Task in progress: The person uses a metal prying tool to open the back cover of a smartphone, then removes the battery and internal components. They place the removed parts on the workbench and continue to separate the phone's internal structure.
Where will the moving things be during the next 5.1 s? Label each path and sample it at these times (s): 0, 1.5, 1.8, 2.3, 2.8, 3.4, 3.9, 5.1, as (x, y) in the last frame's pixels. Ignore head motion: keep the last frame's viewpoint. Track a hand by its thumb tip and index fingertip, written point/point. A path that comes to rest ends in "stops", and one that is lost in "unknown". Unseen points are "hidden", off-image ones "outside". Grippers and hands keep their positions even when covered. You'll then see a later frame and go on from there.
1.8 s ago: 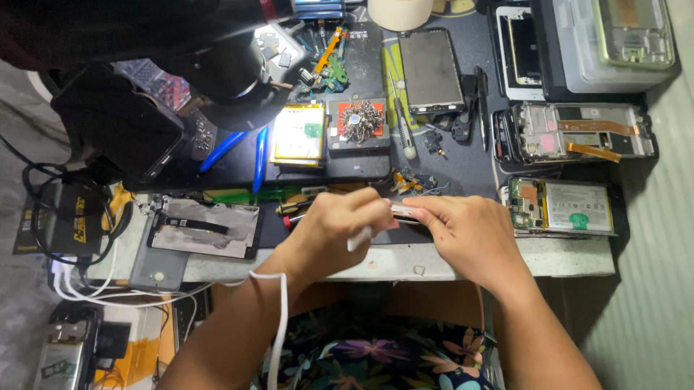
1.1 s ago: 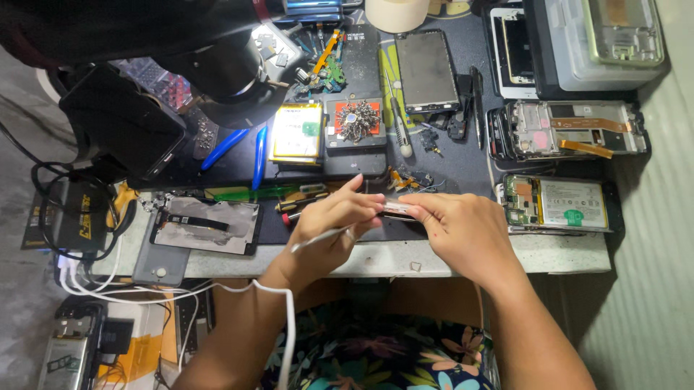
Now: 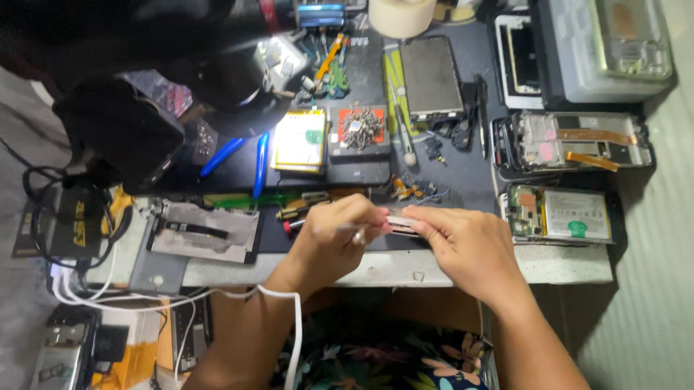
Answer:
rose-gold smartphone: (414, 225) (443, 230) (445, 227) (443, 220) (446, 219) (449, 220) (452, 220) (455, 216)
thin metal prying tool: (347, 227) (375, 209) (373, 200) (372, 192) (383, 177) (387, 174) (389, 173) (392, 244)
left hand: (383, 229)/(374, 222) (402, 224)/(396, 220) (402, 216)/(393, 212) (405, 207)/(393, 202) (410, 203)/(397, 196) (413, 199)/(402, 188) (416, 198)/(405, 192) (437, 229)/(427, 222)
right hand: (417, 225)/(411, 213) (475, 213)/(468, 190) (479, 242)/(486, 239) (452, 237)/(462, 220) (433, 243)/(443, 223) (433, 240)/(445, 222) (432, 242)/(444, 220) (433, 239)/(441, 217)

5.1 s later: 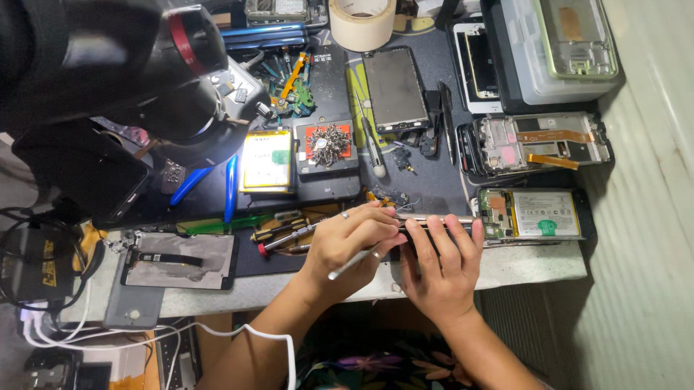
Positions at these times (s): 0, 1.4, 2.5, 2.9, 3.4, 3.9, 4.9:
rose-gold smartphone: (423, 222) (436, 224) (444, 220) (459, 207) (453, 206) (445, 206) (445, 214)
thin metal prying tool: (360, 256) (412, 272) (415, 229) (387, 269) (396, 286) (378, 283) (371, 283)
left hand: (404, 237)/(393, 232) (420, 237)/(427, 233) (438, 219)/(431, 212) (445, 226)/(427, 226) (439, 239)/(429, 229) (425, 229)/(420, 223) (423, 237)/(416, 233)
right hand: (406, 244)/(411, 223) (404, 255)/(418, 231) (422, 254)/(434, 231) (464, 229)/(527, 187) (450, 206)/(492, 170) (440, 206)/(476, 172) (438, 209)/(471, 184)

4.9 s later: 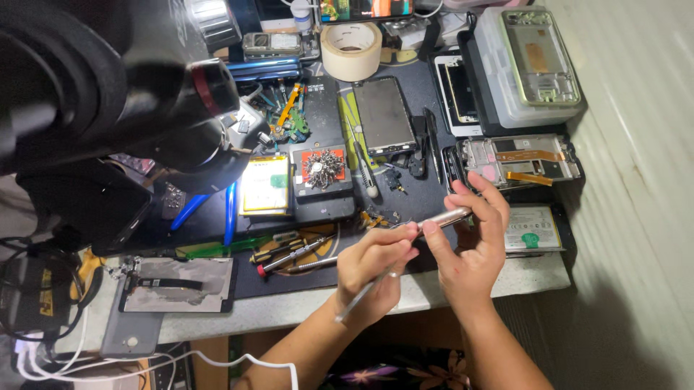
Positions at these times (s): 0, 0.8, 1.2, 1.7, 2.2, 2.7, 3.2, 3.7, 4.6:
rose-gold smartphone: (432, 224) (437, 221) (423, 225) (416, 220) (420, 223) (424, 229) (425, 229) (431, 229) (424, 225)
thin metal prying tool: (367, 290) (378, 311) (426, 316) (434, 314) (356, 272) (369, 311) (346, 256) (363, 292) (361, 286)
left hand: (413, 245)/(406, 241) (433, 250)/(423, 244) (441, 263)/(434, 262) (444, 253)/(433, 251) (418, 241)/(398, 236) (418, 250)/(404, 254) (411, 240)/(394, 238) (420, 254)/(406, 251) (411, 250)/(397, 250)
right hand: (425, 220)/(454, 196) (423, 231)/(449, 199) (438, 247)/(452, 200) (437, 238)/(445, 199) (409, 232)/(435, 200) (406, 241)/(430, 208) (410, 233)/(434, 205) (412, 235)/(438, 209) (403, 232)/(432, 205)

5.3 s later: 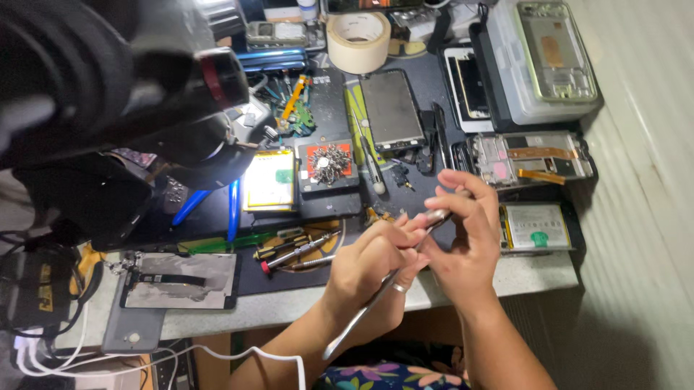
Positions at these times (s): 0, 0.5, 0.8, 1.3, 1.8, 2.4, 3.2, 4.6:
thin metal prying tool: (369, 303) (372, 302) (392, 321) (410, 316) (389, 328) (387, 324) (347, 232) (357, 325)
left hand: (420, 259)/(404, 258) (431, 252)/(411, 253) (433, 251)/(415, 262) (435, 245)/(423, 259) (420, 246)/(409, 254) (413, 249)/(399, 256) (404, 220)/(386, 220) (425, 273)/(399, 273)
right hand: (412, 228)/(432, 202) (416, 227)/(437, 202) (422, 228)/(441, 204) (418, 236)/(440, 203) (401, 234)/(423, 203) (400, 225)/(419, 194) (396, 228)/(421, 190) (395, 268)/(458, 212)

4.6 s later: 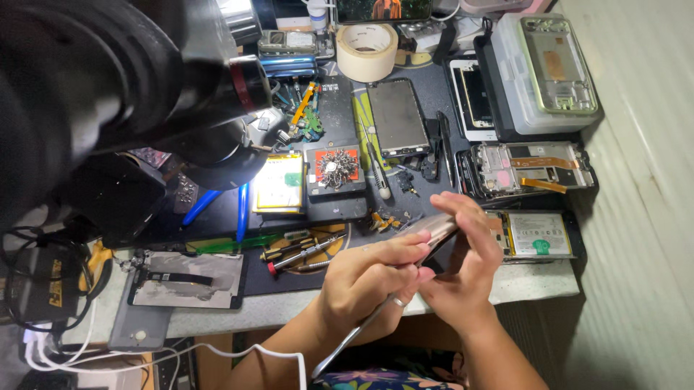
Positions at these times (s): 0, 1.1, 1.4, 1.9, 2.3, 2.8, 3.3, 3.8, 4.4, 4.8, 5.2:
rose-gold smartphone: (429, 236) (426, 239) (424, 238) (417, 238) (423, 239) (428, 238) (426, 238) (412, 246) (411, 244) (399, 249) (392, 250)
thin metal prying tool: (363, 323) (380, 321) (367, 295) (350, 329) (366, 327) (408, 345) (373, 302) (345, 244) (321, 300) (294, 300) (298, 284)
left hand: (430, 274)/(406, 272) (412, 266)/(404, 266) (408, 260)/(402, 260) (412, 276)/(390, 275) (423, 269)/(408, 267) (431, 267)/(411, 282) (424, 254)/(413, 250) (406, 248)/(389, 242) (376, 272)/(358, 271) (339, 269)/(330, 270) (334, 263)/(325, 264)
right hand: (401, 269)/(463, 214) (386, 261)/(455, 253) (392, 256)/(468, 232) (387, 260)/(443, 206) (396, 248)/(440, 212) (415, 245)/(440, 214) (397, 245)/(441, 215) (386, 260)/(431, 222) (382, 267)/(395, 252) (416, 246)/(452, 210) (388, 261)/(403, 250)

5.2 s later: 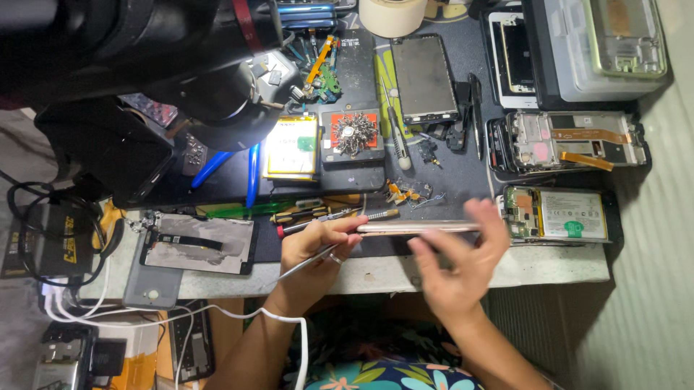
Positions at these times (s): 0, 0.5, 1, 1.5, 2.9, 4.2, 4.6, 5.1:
thin metal prying tool: (316, 258) (312, 231) (342, 299) (359, 309) (377, 304) (374, 206) (342, 269) (343, 242)
left hand: (354, 239)/(345, 239) (347, 233)/(335, 228) (387, 256)/(377, 253) (384, 263)/(390, 251) (403, 249)/(390, 252) (408, 224)/(389, 219) (395, 241)/(381, 239) (392, 234)/(376, 229)
right hand: (413, 241)/(431, 232) (394, 252)/(401, 233) (394, 251)/(400, 232) (394, 250)/(403, 231) (448, 229)/(478, 211) (427, 230)/(454, 218) (426, 229)/(454, 215) (431, 228)/(484, 204)

